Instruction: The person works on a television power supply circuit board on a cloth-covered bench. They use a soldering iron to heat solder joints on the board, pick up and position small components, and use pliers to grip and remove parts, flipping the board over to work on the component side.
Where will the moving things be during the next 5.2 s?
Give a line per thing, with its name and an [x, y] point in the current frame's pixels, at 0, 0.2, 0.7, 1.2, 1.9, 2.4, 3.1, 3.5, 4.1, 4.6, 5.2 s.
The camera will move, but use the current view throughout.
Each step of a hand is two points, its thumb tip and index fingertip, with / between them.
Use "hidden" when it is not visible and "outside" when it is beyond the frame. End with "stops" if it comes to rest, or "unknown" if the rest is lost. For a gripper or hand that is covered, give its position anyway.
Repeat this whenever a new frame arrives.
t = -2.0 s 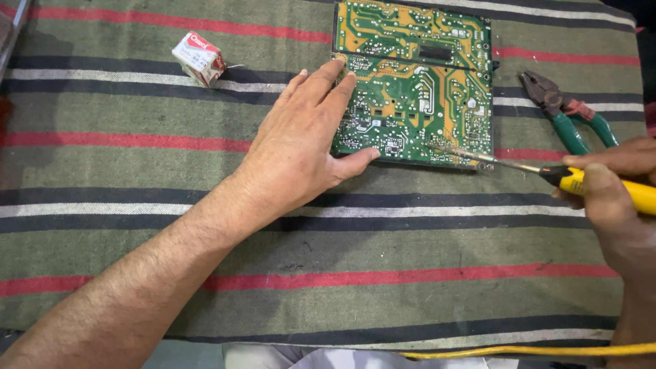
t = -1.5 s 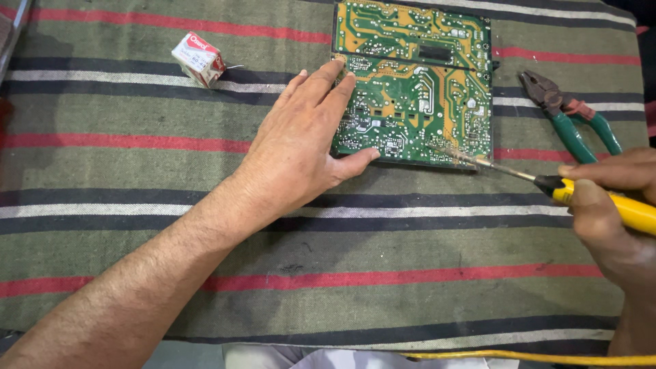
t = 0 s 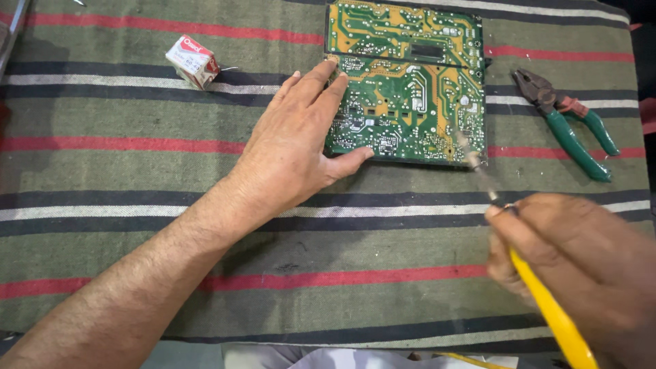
yellow soldering iron: [516, 251] [515, 239] [528, 219] [529, 219] [535, 213] [550, 176] [537, 149] [538, 147] [541, 148] [578, 112] [500, 56]
small dark capacitor: hidden hidden hidden hidden hidden [308, 86] [308, 86] [308, 86] [308, 86] [318, 82] [443, 61]
small dark capacitor: hidden hidden hidden hidden hidden [288, 131] [293, 127] [273, 115] hidden hidden [274, 119]
right hand: [500, 243]/[494, 210] [507, 248]/[502, 212] [526, 221]/[532, 198] [530, 222]/[538, 200] [532, 216]/[541, 195] [544, 189]/[542, 170] [559, 164]/[544, 142] [553, 154]/[546, 140] [561, 157]/[542, 140] [555, 166]/[539, 153] [459, 69]/[459, 52]

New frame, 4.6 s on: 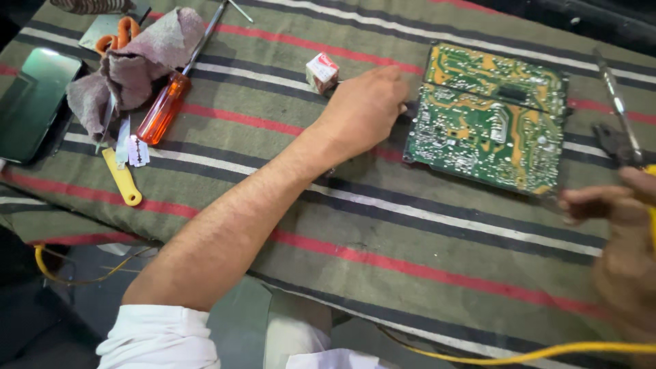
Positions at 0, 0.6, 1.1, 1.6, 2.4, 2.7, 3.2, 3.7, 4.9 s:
yellow soldering iron: [646, 169] [573, 105] [559, 106] [549, 109] [543, 111] [541, 110] [545, 113] [546, 116] [628, 108]
small dark capacitor: [408, 106] [523, 102] [510, 101] [506, 102] [492, 98] [501, 103] [504, 107] [504, 112] [494, 102]
left hand: [400, 107]/[401, 102] [508, 94]/[516, 88] [491, 100]/[501, 89] [489, 102]/[501, 89] [478, 94]/[489, 88] [486, 101]/[498, 96] [494, 109]/[505, 97] [492, 111]/[503, 104] [484, 104]/[494, 99]
right hand: [616, 214]/[602, 201] [536, 110]/[537, 98] [507, 118]/[524, 100] [507, 122]/[519, 103] [511, 114]/[514, 100] [507, 117]/[511, 103] [511, 115]/[512, 110] [515, 116]/[516, 108] outside/[618, 107]

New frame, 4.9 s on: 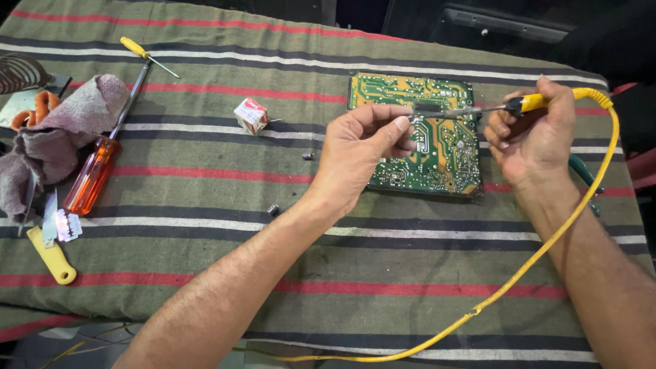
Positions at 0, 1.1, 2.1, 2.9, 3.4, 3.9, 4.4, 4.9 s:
yellow soldering iron: [525, 104] [520, 107] [521, 104] [545, 91] [537, 107] [530, 114] [536, 115] [531, 119]
small dark capacitor: [410, 118] [412, 124] [413, 122] [386, 95] [387, 101] stops
left hand: [401, 121]/[410, 115] [404, 128]/[412, 119] [406, 126]/[410, 117] [380, 98]/[385, 94] [382, 102]/[387, 99] [384, 104]/[388, 103] stops
right hand: [547, 81]/[518, 104] [539, 86]/[509, 108] [539, 82]/[509, 105] [552, 88]/[560, 81] [529, 104]/[537, 102] [519, 108]/[527, 105] [525, 109]/[534, 108] [516, 111]/[526, 113]

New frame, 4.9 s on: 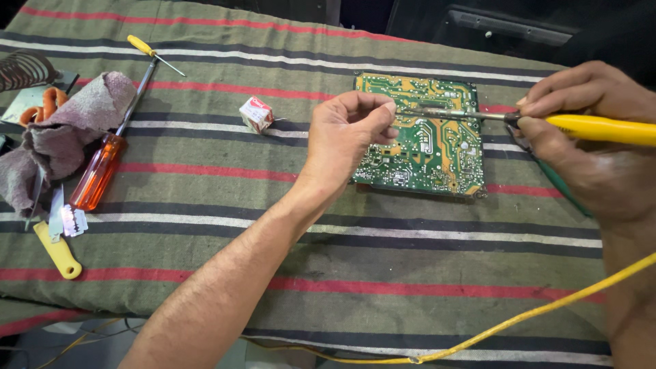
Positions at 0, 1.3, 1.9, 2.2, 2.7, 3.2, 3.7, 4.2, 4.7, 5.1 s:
yellow soldering iron: [538, 122] outside outside hidden hidden hidden hidden hidden hidden hidden
green-handled pliers: [545, 164] [545, 164] [545, 164] [545, 164] [553, 134] [469, 174] [469, 183] [465, 190] [468, 187] [470, 197]
small dark capacitor: [396, 105] outside [164, 232] [401, 164] [405, 134] [410, 122] [424, 137] [427, 147] stops
left hand: [393, 104]/[395, 104] outside [155, 243]/[159, 217] [393, 170]/[406, 158] [394, 135]/[407, 131] [400, 122]/[411, 119] [418, 137]/[425, 139] [421, 146]/[428, 147] [424, 147]/[433, 141] [421, 145]/[432, 144]
right hand: [523, 113]/[533, 116] outside [207, 151]/[184, 119] [511, 154]/[540, 129] [561, 130]/[536, 136] [455, 194]/[452, 177] [463, 208]/[455, 161] [458, 212]/[450, 164] [463, 214]/[457, 183] [465, 225]/[451, 203]

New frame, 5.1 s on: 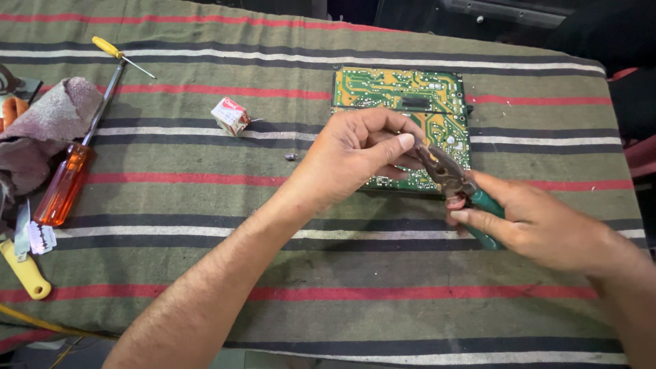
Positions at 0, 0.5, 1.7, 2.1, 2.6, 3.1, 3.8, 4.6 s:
green-handled pliers: [461, 190] [461, 194] [456, 193] [455, 191] [452, 195] [450, 195] [452, 199] [454, 191]
left hand: [408, 139]/[419, 137] [407, 144]/[421, 141] [403, 131]/[416, 122] [401, 130]/[417, 120] [402, 134]/[415, 129] stops
right hand: [457, 218]/[442, 196] [460, 220]/[441, 205] [449, 216]/[427, 201] [447, 215]/[422, 201] [445, 218]/[422, 206] [443, 219]/[426, 213] [448, 219]/[429, 216] [448, 216]/[430, 209]

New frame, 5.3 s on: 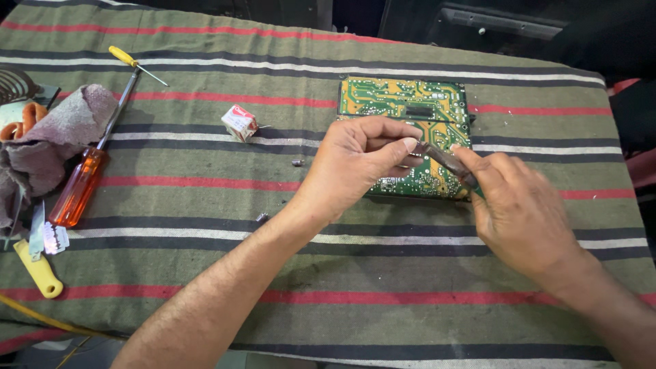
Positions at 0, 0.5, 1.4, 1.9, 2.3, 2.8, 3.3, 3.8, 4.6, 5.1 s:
green-handled pliers: [466, 177] [470, 171] [494, 154] [493, 155] [493, 155] [491, 160] [488, 165] stops
right hand: [472, 199]/[458, 149] [478, 195]/[462, 140] [508, 174]/[487, 114] [514, 168]/[493, 113] [515, 164]/[493, 114] [513, 162]/[488, 115] [492, 174]/[483, 124] [494, 171]/[489, 120] [496, 177]/[481, 121] [493, 179]/[482, 122]

